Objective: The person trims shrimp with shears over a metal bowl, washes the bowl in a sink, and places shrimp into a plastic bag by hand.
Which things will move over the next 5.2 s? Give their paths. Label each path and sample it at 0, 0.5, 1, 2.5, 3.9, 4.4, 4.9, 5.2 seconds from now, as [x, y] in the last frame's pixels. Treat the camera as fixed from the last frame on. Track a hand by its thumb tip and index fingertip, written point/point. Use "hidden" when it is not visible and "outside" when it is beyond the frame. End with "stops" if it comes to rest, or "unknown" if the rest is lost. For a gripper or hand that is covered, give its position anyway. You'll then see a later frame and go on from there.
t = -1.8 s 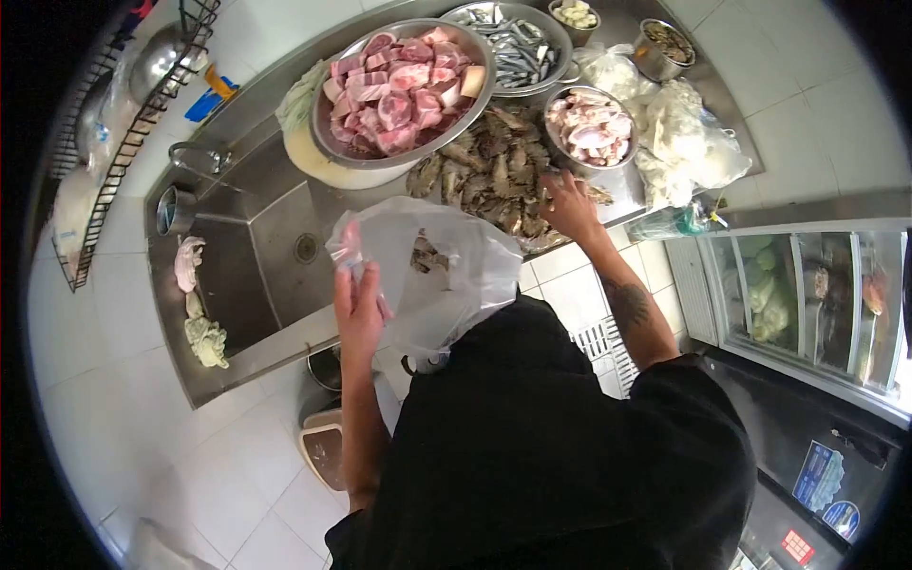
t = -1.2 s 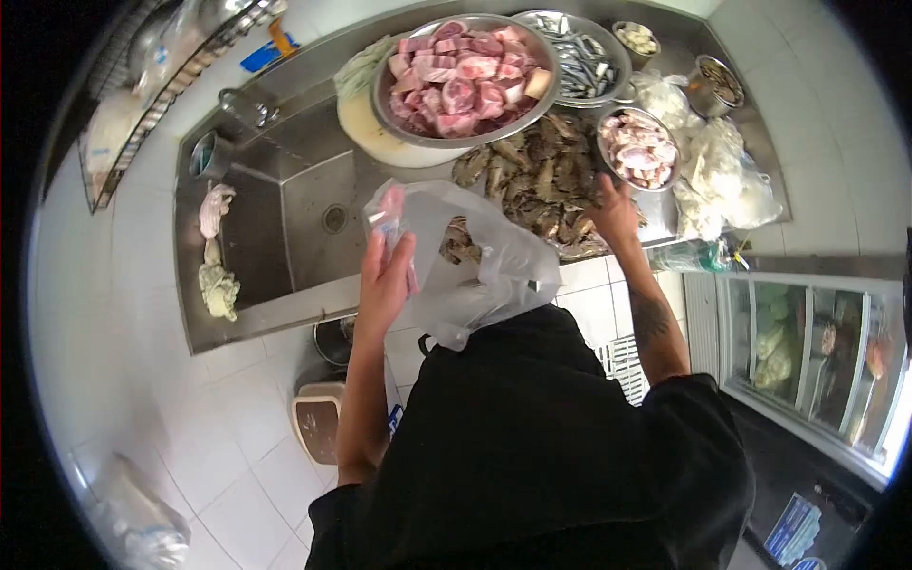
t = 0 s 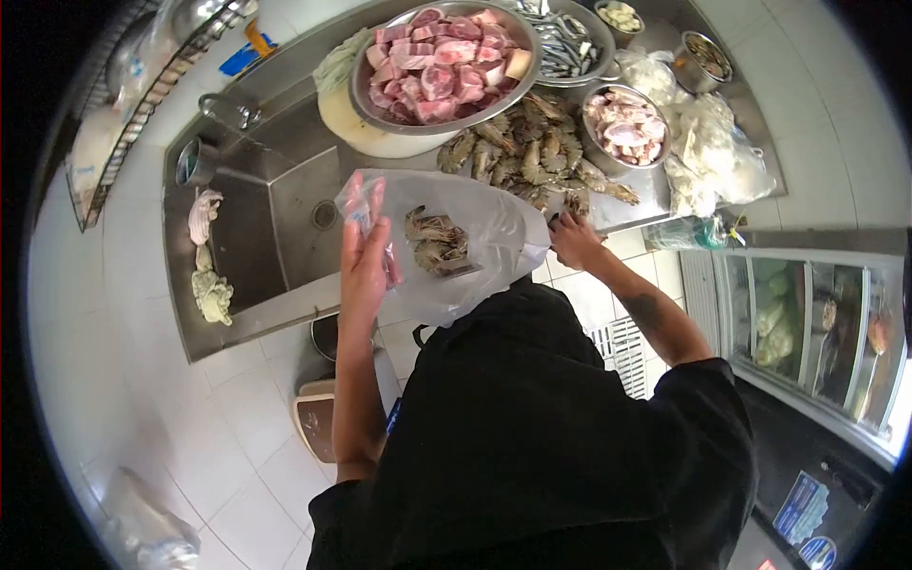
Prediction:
clear plastic bag: [446, 245] [440, 244] [467, 231] [437, 231] [394, 255] [412, 246] [428, 243] [414, 246]
handful of raw shrimp: [573, 205] [492, 229] hidden hidden hidden hidden hidden hidden
handful of raw shrimp: hidden hidden [561, 150] [541, 128] [431, 214] hidden hidden hidden
handful of raw shrimp: hidden hidden hidden hidden hidden hidden [525, 178] [544, 181]
left hand: [380, 219]/[358, 179] [383, 223]/[363, 181] [400, 216]/[367, 177] [357, 232]/[337, 197] [329, 229]/[319, 195] [332, 245]/[316, 214] [360, 243]/[341, 208] [343, 246]/[323, 211]
right hand: [561, 247]/[544, 224] [500, 251]/[475, 199] [532, 171]/[545, 134] [536, 143]/[547, 110] [440, 199]/[445, 183] [509, 195]/[507, 175] [522, 196]/[520, 172] [547, 169]/[554, 140]

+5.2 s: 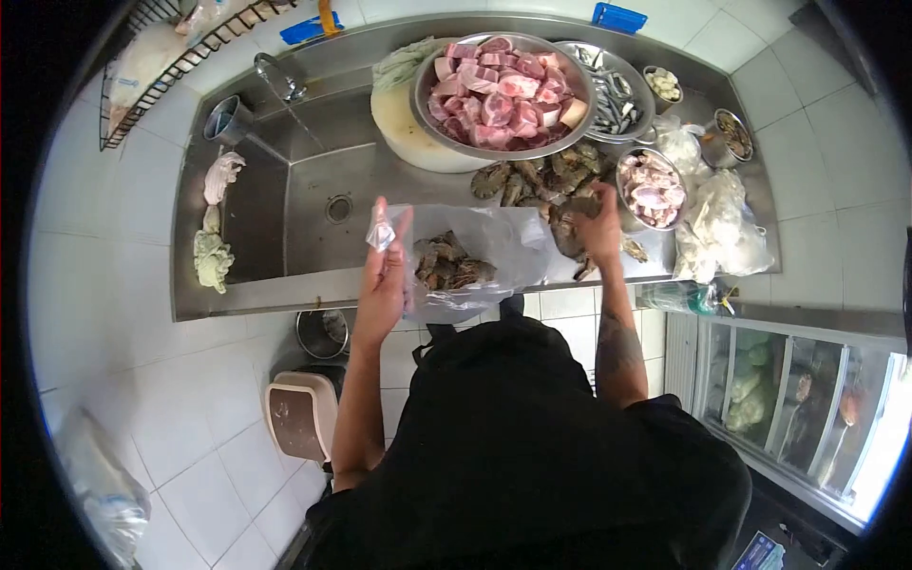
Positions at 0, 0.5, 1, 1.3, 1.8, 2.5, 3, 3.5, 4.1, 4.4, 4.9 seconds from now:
clear plastic bag: [463, 259] [436, 265] [454, 268] [461, 263] [456, 257] [464, 260] [468, 253] [451, 260] [448, 264] [460, 252] [450, 251]
handful of raw shrimp: hidden hidden hidden hidden hidden hidden [577, 230] [615, 219] hidden hidden hidden
handful of raw shrimp: hidden hidden hidden hidden hidden [504, 184] [504, 184] [504, 184] [504, 184] [506, 186] [512, 209]
left hand: [395, 242]/[379, 203] [367, 247]/[347, 213] [392, 242]/[376, 205] [395, 240]/[379, 202] [389, 239]/[376, 202] [381, 257]/[359, 221] [393, 249]/[372, 211] [385, 265]/[366, 227] [368, 270]/[342, 236] [385, 262]/[359, 230] [383, 265]/[360, 232]
right hand: [578, 215]/[590, 190] [503, 230]/[500, 212] [583, 256]/[596, 218] [591, 239]/[598, 213] [605, 231]/[616, 206] [570, 237]/[563, 228] [589, 234]/[599, 223] [592, 233]/[606, 209] [545, 196]/[541, 166] [526, 216]/[495, 177] [508, 210]/[496, 204]

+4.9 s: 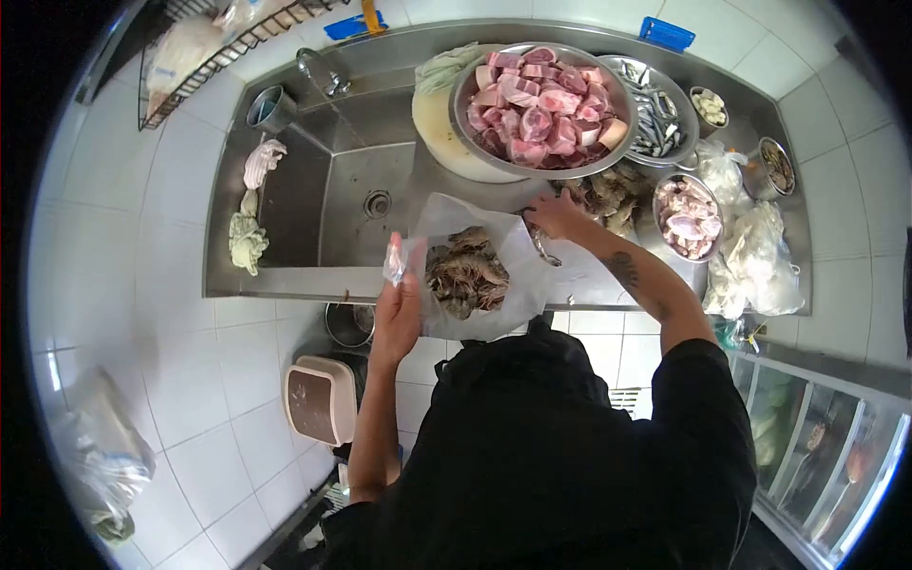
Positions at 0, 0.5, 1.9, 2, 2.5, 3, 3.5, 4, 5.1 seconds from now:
clear plastic bag: [473, 268] [472, 265] [486, 273] [480, 271] [456, 275] [446, 287] [471, 265] [458, 274] [466, 277]
handful of raw shrimp: [546, 225] [576, 220] hidden hidden hidden hidden hidden hidden hidden
handful of raw shrimp: hidden hidden [597, 194] [594, 198] [596, 203] [462, 265] hidden hidden hidden
left hand: [405, 275]/[387, 240] [406, 268]/[397, 232] [401, 283]/[383, 246] [397, 282]/[379, 247] [397, 281]/[385, 243] [385, 281]/[399, 275] [403, 287]/[390, 253] [397, 285]/[387, 251] [398, 289]/[398, 276]
right hand: [541, 226]/[531, 218] [590, 215]/[587, 197] [577, 201]/[586, 190] [575, 199]/[580, 188] [598, 198]/[597, 184] [493, 269]/[472, 248] [596, 223]/[619, 200] [605, 232]/[616, 212] [605, 230]/[593, 193]

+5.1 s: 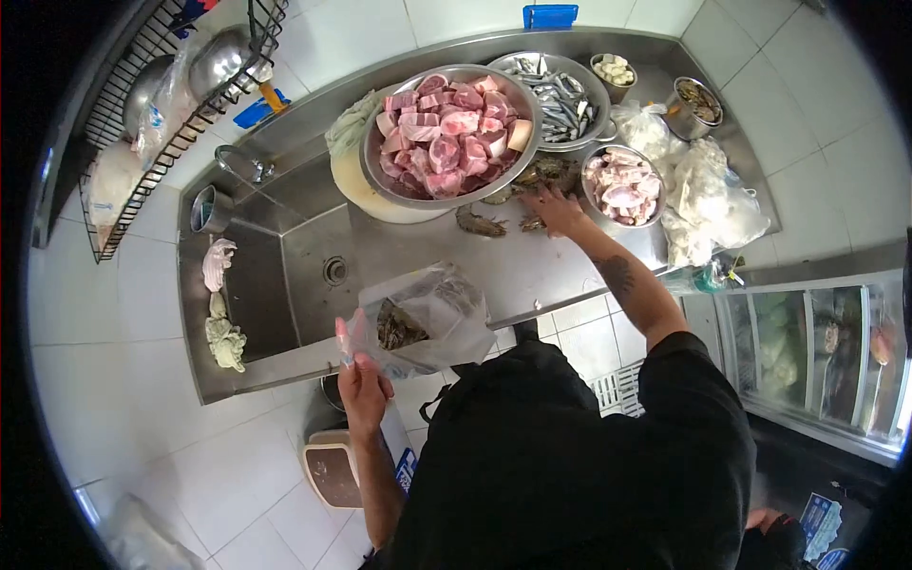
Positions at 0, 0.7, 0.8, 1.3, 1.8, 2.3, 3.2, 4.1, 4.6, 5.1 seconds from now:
clear plastic bag: [418, 322] [409, 323] [410, 327] [422, 321] [440, 307] [438, 321] [364, 360] [408, 326] [392, 332] [429, 302]
handful of raw shrimp: [539, 197] [514, 239] [468, 293] hidden hidden hidden hidden hidden hidden hidden
handful of raw shrimp: [553, 172] [553, 172] [553, 172] [553, 172] [542, 171] [535, 184] [414, 334] hidden hidden hidden
single raw shrimp: hidden hidden hidden hidden hidden [540, 226] [540, 226] [543, 228] [405, 312] hidden
left hand: [359, 352]/[357, 340] [358, 349]/[345, 325] [360, 352]/[340, 324] [351, 360]/[331, 327] [364, 345]/[350, 313] [366, 349]/[359, 316] [344, 374]/[340, 343] [339, 365]/[325, 339] [346, 366]/[351, 353] [369, 344]/[364, 312]
right hand: [546, 228]/[524, 196] [523, 267]/[500, 234] [487, 321]/[451, 286] [506, 240]/[478, 234] [536, 174]/[554, 153] [529, 189]/[543, 182] [419, 354]/[389, 329] [543, 235]/[541, 220] [419, 307]/[405, 291] [482, 237]/[481, 208]

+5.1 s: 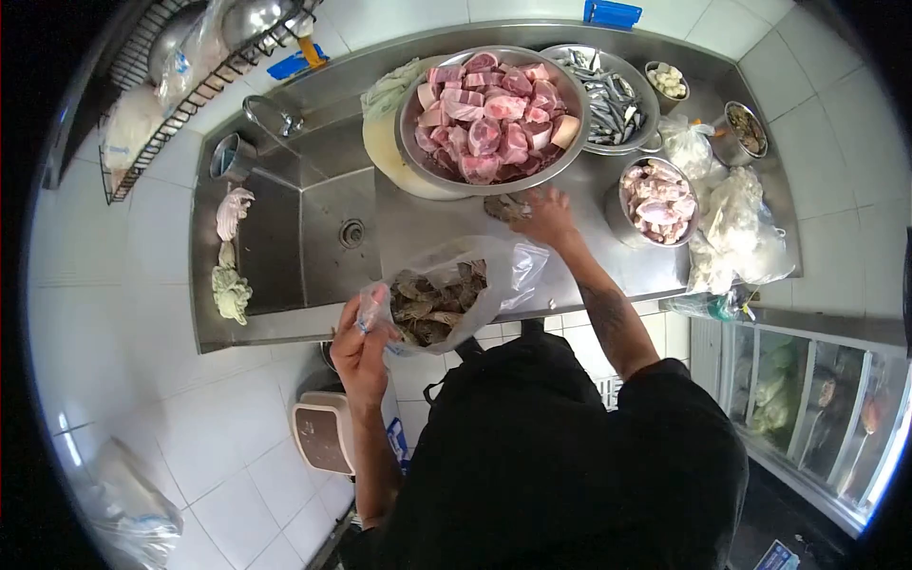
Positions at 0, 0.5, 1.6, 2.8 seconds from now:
clear plastic bag: [449, 294] [441, 309] [433, 312] [421, 304]
few raw shrimp: [506, 208] [524, 197] [517, 202] [573, 203]
left hand: [380, 328]/[379, 295] [374, 345]/[371, 313] [351, 346]/[357, 323] [361, 343]/[360, 314]
right hand: [510, 229]/[513, 198] [531, 219]/[537, 198] [522, 214]/[525, 195] [570, 206]/[574, 199]

